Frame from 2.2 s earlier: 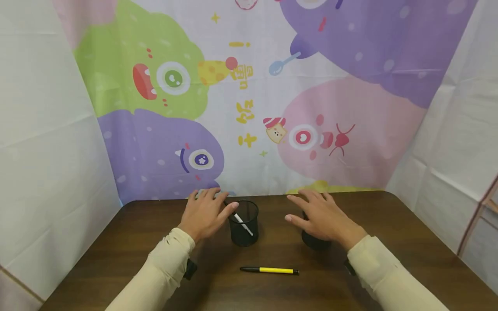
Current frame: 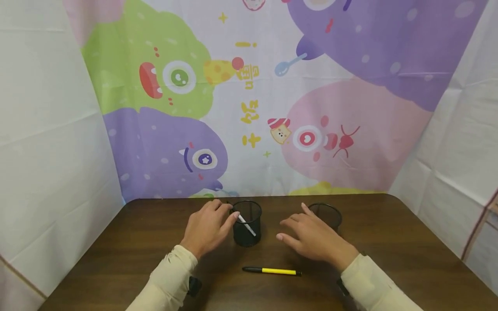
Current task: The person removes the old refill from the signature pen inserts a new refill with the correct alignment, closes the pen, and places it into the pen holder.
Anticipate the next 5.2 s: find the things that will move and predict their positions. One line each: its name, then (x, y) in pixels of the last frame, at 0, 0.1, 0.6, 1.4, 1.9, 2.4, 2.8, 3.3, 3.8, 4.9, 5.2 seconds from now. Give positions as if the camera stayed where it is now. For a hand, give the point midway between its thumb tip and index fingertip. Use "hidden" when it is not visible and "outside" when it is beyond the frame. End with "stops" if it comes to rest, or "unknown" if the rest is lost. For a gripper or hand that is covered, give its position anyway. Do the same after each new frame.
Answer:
left hand: (234, 208) (234, 209) (238, 211) (244, 222) (250, 235) (258, 243) (263, 241) (264, 244) stops
right hand: (275, 227) (275, 230) (273, 238) (271, 248) (270, 254) (271, 259) (274, 267) (272, 271) (275, 270) (279, 263) (281, 260)

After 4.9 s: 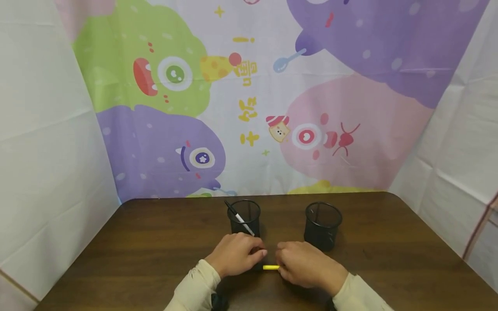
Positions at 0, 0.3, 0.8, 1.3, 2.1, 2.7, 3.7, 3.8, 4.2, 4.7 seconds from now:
yellow pen barrel: (275, 268) (277, 263) (283, 253) (282, 247) (278, 243) (275, 247) (271, 246) (270, 246) (272, 247) (275, 246)
black pen grip section: (256, 268) (259, 264) (265, 253) (262, 247) (255, 240) (257, 243) stops
left hand: (263, 248) (262, 248) (261, 247) (260, 245) (255, 236) (261, 240) stops
right hand: (278, 264) (280, 260) (284, 251) (282, 244) (276, 241) (273, 244) stops

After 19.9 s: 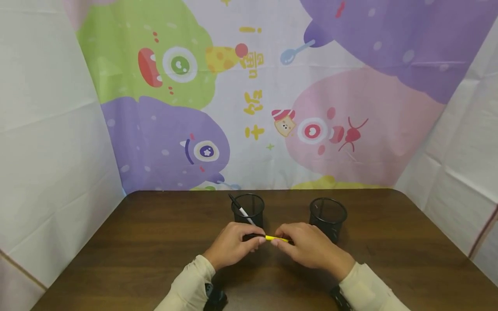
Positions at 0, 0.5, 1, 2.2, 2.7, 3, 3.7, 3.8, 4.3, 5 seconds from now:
right hand: (269, 236) (271, 237) (273, 240) (272, 240) (273, 239) (275, 239) (275, 238) (275, 239) (278, 239) (281, 240)

